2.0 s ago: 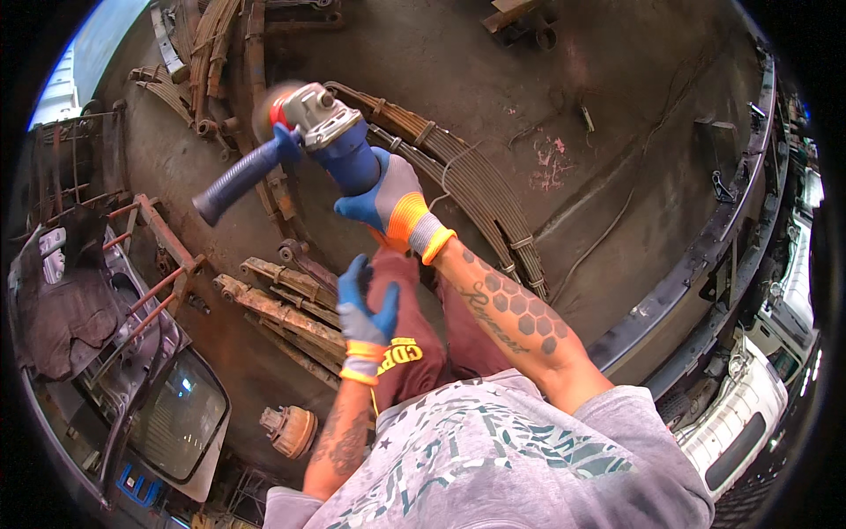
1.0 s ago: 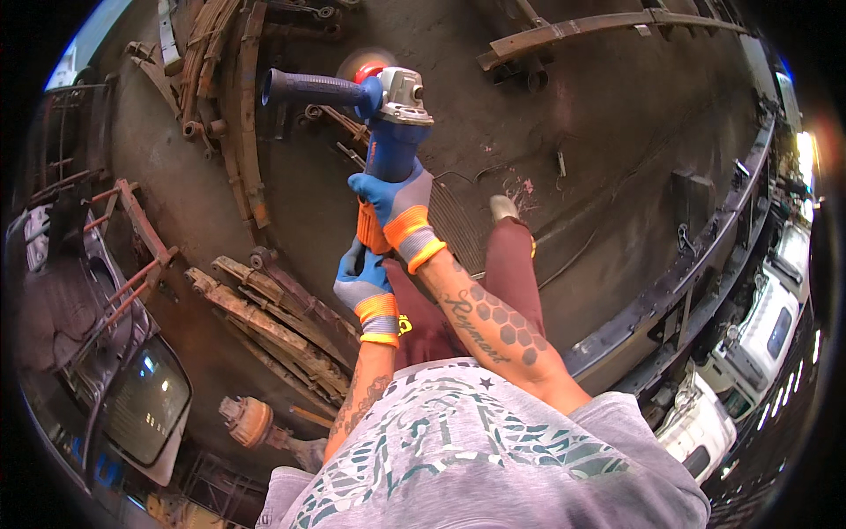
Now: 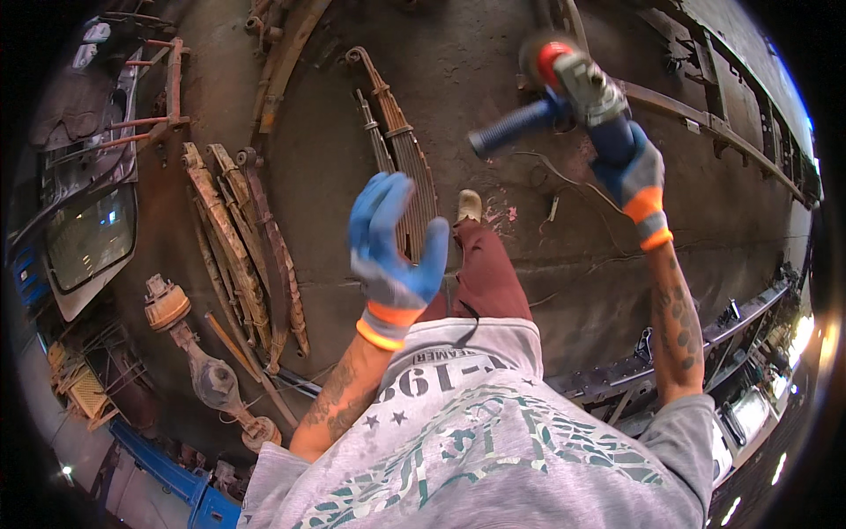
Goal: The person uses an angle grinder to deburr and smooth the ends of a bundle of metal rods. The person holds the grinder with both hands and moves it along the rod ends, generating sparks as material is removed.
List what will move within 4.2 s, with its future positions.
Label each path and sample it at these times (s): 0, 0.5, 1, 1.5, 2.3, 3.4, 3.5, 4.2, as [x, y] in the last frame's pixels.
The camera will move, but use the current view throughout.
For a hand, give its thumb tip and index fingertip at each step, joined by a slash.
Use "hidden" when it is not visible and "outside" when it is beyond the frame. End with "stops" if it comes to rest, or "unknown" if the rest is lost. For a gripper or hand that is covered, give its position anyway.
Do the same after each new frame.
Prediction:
blue angle grinder with wire cup brush: [603, 112] [445, 184] [420, 195] [416, 192] [418, 183] [410, 175] [409, 177] [411, 184]
left hand: [441, 220]/[415, 182] [413, 216]/[403, 215] [406, 190]/[399, 187] [401, 184]/[398, 183] [403, 178]/[397, 177] [395, 170]/[388, 167] [395, 171]/[388, 168] [396, 176]/[388, 175]
right hand: [597, 157]/[611, 131] [459, 209]/[462, 189] [412, 215]/[421, 207] [405, 210]/[416, 204] [408, 204]/[418, 196] [404, 194]/[414, 187] [404, 196]/[414, 189] [402, 202]/[413, 196]

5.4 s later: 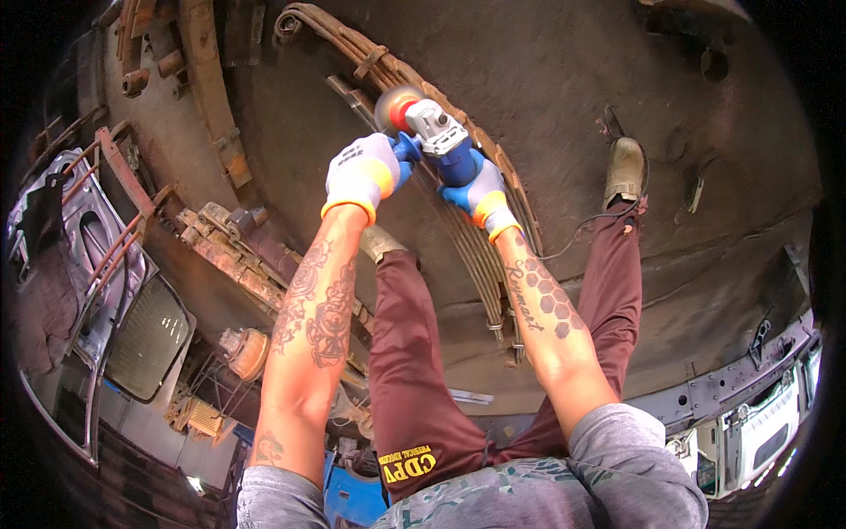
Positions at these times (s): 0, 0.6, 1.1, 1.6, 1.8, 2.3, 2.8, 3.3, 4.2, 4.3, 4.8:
blue angle grinder with wire cup brush: [447, 147] [453, 150] [430, 114] [427, 153] [427, 151] [433, 153] [471, 138] [432, 151] [431, 140] [434, 139] [435, 146]
left hand: [411, 160]/[388, 164] [413, 168]/[397, 176] [385, 133]/[372, 144] [383, 178]/[371, 176] [381, 178]/[366, 176] [387, 174]/[378, 176] [411, 143]/[401, 146] [379, 162]/[371, 164] [371, 153]/[368, 152] stops
right hand: [440, 191]/[454, 162] [460, 193]/[472, 165] [440, 164]/[450, 137] [437, 201]/[450, 175] [437, 201]/[449, 173] [446, 203]/[460, 177] [465, 194]/[482, 168] [433, 204]/[453, 179] [427, 193]/[448, 170] stops

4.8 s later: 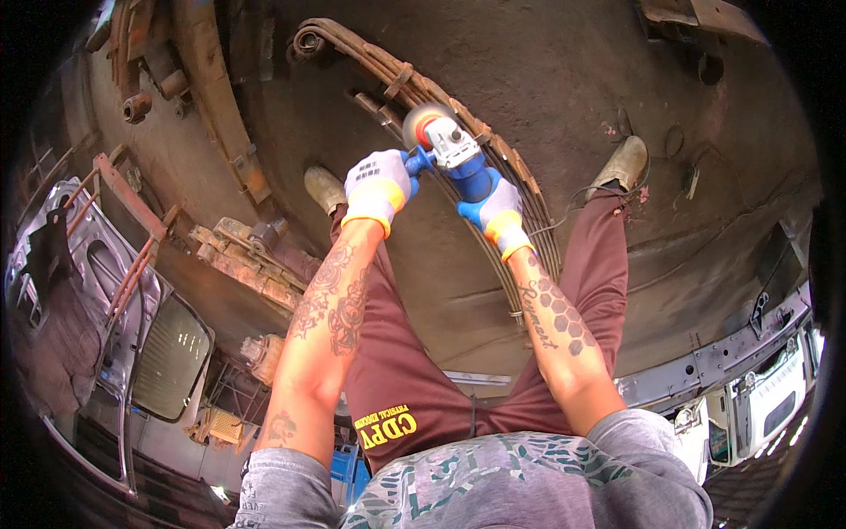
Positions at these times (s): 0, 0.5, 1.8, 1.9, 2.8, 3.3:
blue angle grinder with wire cup brush: [461, 159] [462, 141] [458, 161] [461, 163] [485, 166] [459, 188]
left hand: [408, 171]/[403, 170] [407, 158]/[400, 153] [409, 174]/[402, 173] [411, 174]/[404, 174] [437, 157]/[427, 157] [412, 182]/[406, 178]

